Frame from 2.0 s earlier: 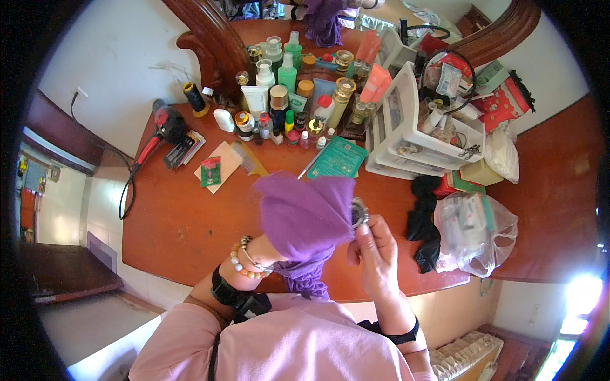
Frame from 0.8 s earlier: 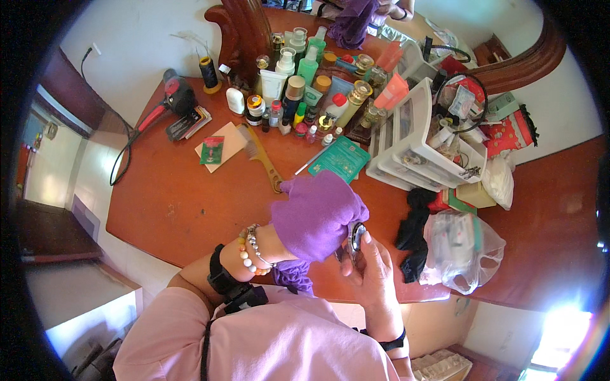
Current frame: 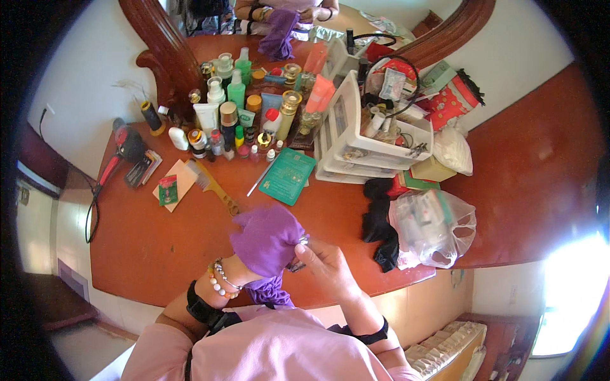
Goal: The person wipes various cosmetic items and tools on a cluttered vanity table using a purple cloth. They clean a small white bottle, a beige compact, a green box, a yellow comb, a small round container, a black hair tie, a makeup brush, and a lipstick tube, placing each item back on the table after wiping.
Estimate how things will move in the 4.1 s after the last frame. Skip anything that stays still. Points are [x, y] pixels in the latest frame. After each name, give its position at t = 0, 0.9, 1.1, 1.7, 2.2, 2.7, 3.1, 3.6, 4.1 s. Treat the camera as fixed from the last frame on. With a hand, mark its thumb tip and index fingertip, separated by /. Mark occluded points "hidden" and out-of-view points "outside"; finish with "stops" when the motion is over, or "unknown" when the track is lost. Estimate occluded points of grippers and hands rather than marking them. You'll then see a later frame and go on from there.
purple cloth: [267, 244] [272, 247] [280, 246] [301, 229] [297, 238] [297, 241] [293, 241] [308, 226] [305, 226]
silver wristwatch: [300, 250] [319, 232] [319, 233] [337, 241] [321, 237] [336, 235] [343, 229] [340, 224] [337, 220]
left hand: [302, 250]/[295, 248] [303, 252]/[296, 246] [308, 253]/[301, 240] [329, 238]/[329, 226] [331, 251]/[324, 228] [329, 253]/[329, 229] [328, 244]/[323, 227] [341, 236]/[335, 222] [334, 230]/[334, 214]
right hand: [298, 248]/[295, 260] [315, 240]/[314, 240] [324, 251]/[316, 254] [338, 242]/[326, 250] [328, 242]/[323, 234] [342, 234]/[333, 227] [348, 232]/[342, 224] [348, 225]/[336, 218] [342, 226]/[333, 218]

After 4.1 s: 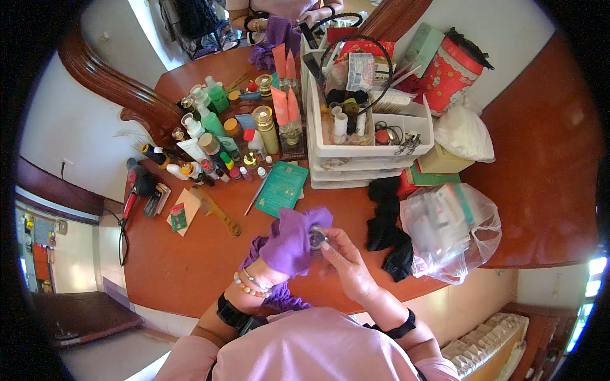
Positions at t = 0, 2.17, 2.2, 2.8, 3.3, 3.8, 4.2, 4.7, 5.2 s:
purple cloth: [290, 246] [251, 230] [251, 226] [266, 229] [278, 243] [277, 237] [292, 256] [255, 246] [271, 239]
silver wristwatch: [317, 239] [381, 132] stops
black headband: [358, 65] [370, 62] [360, 82] [309, 216] [336, 199] [322, 188] [323, 202] [353, 234] [318, 244]
left hand: [322, 247]/[321, 230] [267, 204]/[264, 186] [268, 201]/[266, 181] [287, 231]/[283, 209] [294, 234]/[285, 225] [291, 232]/[293, 219] [318, 257]/[320, 241] [287, 244]/[285, 234] [297, 230]/[292, 217]
right hand: [323, 246]/[317, 236] [400, 45]/[398, 36] [389, 57]/[388, 45] [311, 178]/[318, 178] [345, 155]/[348, 165] [344, 148]/[340, 163] [330, 154]/[319, 176] [364, 174]/[355, 200] [316, 209]/[320, 232]

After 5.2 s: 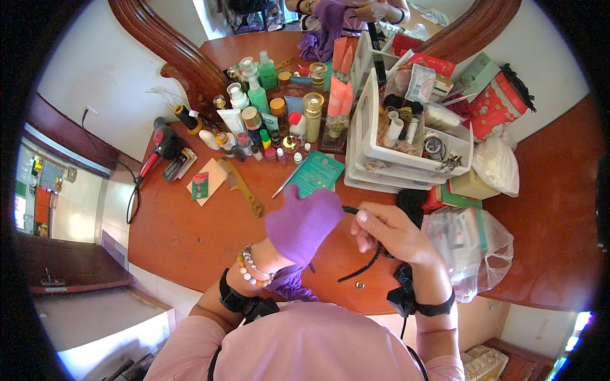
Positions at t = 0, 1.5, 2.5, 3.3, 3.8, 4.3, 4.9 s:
purple cloth: [302, 227] [308, 227] [299, 232] [298, 214] [295, 216] [306, 239] [293, 241]
black headband: [351, 240] [368, 249] [363, 233] [363, 229] [368, 223] [391, 178] [472, 81]
left hand: [330, 222]/[328, 209] [336, 221]/[339, 207] [330, 225]/[330, 215] [330, 224]/[329, 203] [320, 207]/[314, 203] [330, 242]/[333, 233] [317, 245]/[319, 239]
right hand: [363, 205]/[357, 229] [371, 218]/[359, 244] [408, 218]/[402, 252] [378, 220]/[377, 247] [415, 223]/[406, 252] [450, 199]/[428, 226] [462, 115]/[463, 114]

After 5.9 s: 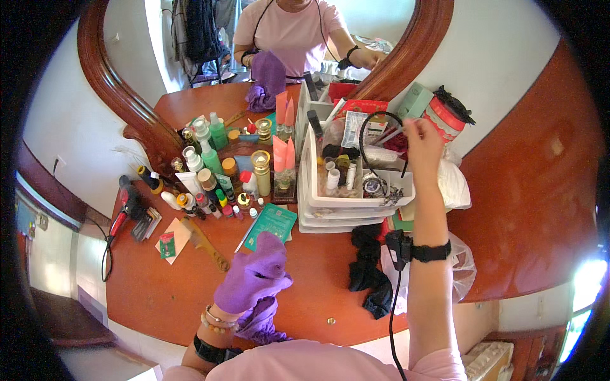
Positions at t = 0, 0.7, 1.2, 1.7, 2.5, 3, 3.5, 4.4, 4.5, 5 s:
purple cloth: [254, 282] [265, 292] [256, 297] [269, 294] [236, 269] [246, 284] [259, 286] [250, 272] [256, 276] [267, 292]
long thin silver tool: [393, 135] [295, 253] [322, 243] [301, 276] [267, 282] [277, 289] [278, 266] [274, 276] [278, 266] [291, 250]
left hand: [287, 280]/[282, 274] [297, 278]/[292, 279] [280, 292]/[273, 304] [300, 298]/[303, 291] [263, 264]/[258, 255] [268, 278]/[264, 263] [296, 274]/[287, 270] [280, 264]/[279, 264] [287, 271]/[285, 264] [295, 283]/[295, 278]
right hand: [409, 122]/[411, 127] [294, 246]/[296, 251] [361, 206]/[353, 213] [311, 242]/[310, 247] [285, 306]/[289, 305] [293, 311]/[296, 313] [297, 299]/[298, 304] [296, 301]/[295, 307] [295, 298]/[296, 300] [293, 297]/[293, 299]

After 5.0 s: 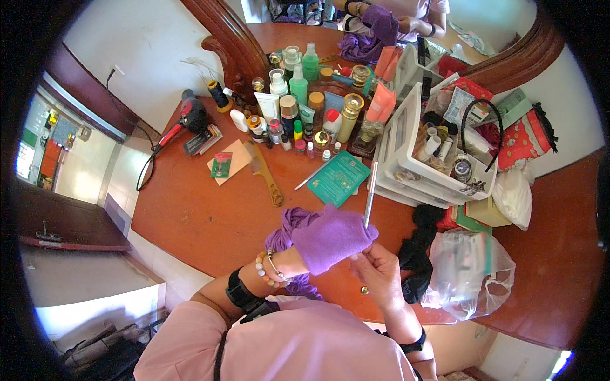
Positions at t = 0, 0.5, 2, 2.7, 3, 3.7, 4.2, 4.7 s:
purple cloth: [324, 240] [294, 218] [287, 237] [310, 255] [309, 252] [287, 222] [314, 245] [299, 226]
long thin silver tool: [369, 203] [341, 227] [340, 238] [329, 222] [325, 221] [336, 233] [338, 220] [340, 231]
left hand: [356, 239]/[358, 234] [330, 231]/[322, 212] [320, 236]/[305, 208] [341, 260]/[347, 246] [343, 257]/[346, 243] [330, 238]/[324, 211] [346, 246]/[341, 240] [333, 238]/[336, 221]
right hand: [352, 253]/[350, 256] [360, 258]/[353, 259] [379, 259]/[361, 266] [359, 263]/[350, 266] [358, 262]/[349, 265] [365, 259]/[353, 267] [363, 260]/[351, 271] [356, 262]/[348, 270]

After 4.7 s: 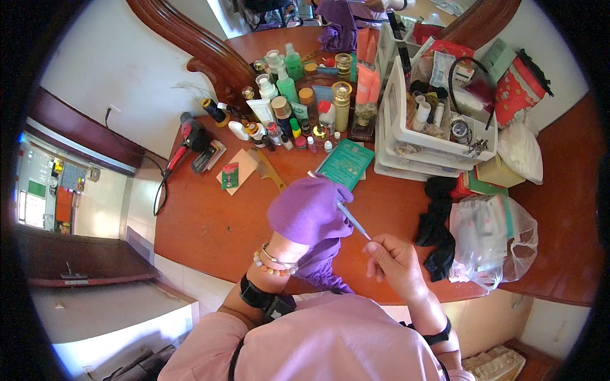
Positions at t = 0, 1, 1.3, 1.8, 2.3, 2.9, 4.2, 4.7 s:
purple cloth: [309, 217] [335, 236] [332, 233] [332, 229] [325, 230] [328, 224] [328, 193] [308, 211]
long thin silver tool: [349, 215] [417, 201] [403, 208] [516, 79] [491, 84] [477, 79] stops
slim black cosmetic box: [404, 58] [404, 58] [404, 58] [404, 58] [404, 58] [416, 47] [349, 163] [343, 232]
left hand: [344, 223]/[345, 206] [392, 238]/[377, 248] [367, 244]/[359, 249] [355, 241]/[358, 237] [352, 241]/[357, 235] [366, 227]/[359, 219] [363, 188]/[357, 173] [345, 209]/[338, 168]
right hand: [371, 243]/[365, 253] [407, 209]/[401, 212] [410, 205]/[395, 207] [500, 78]/[496, 82] [485, 77]/[492, 74] [411, 53]/[417, 47] [344, 236]/[354, 237] [364, 238]/[355, 249]

